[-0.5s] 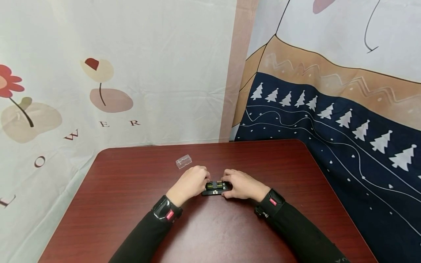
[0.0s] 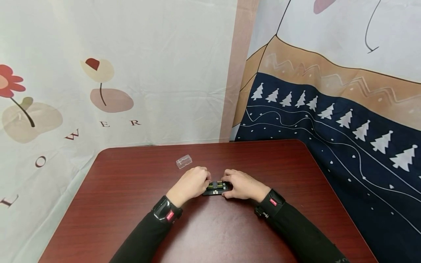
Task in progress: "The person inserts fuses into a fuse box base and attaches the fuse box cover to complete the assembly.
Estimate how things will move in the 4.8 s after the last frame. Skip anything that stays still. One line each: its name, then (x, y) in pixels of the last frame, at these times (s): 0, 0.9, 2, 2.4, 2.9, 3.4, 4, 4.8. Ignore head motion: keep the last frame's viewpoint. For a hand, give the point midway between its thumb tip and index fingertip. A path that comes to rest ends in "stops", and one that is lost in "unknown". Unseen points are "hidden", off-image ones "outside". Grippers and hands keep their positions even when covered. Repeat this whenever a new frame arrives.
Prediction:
clear plastic fuse box cover: (184, 161) (184, 161) (184, 160) (185, 160) (186, 160) (186, 162) (201, 165) (214, 176)
left hand: (210, 183) (211, 183) (197, 167) (185, 160) (183, 162) (183, 163) (196, 167) (211, 177)

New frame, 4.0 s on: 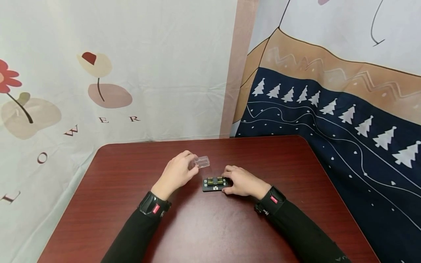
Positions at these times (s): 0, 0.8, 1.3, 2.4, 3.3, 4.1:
clear plastic fuse box cover: (202, 162) (215, 174) (217, 177) (218, 180) (217, 180) hidden
left hand: (197, 164) (212, 174) (212, 178) stops

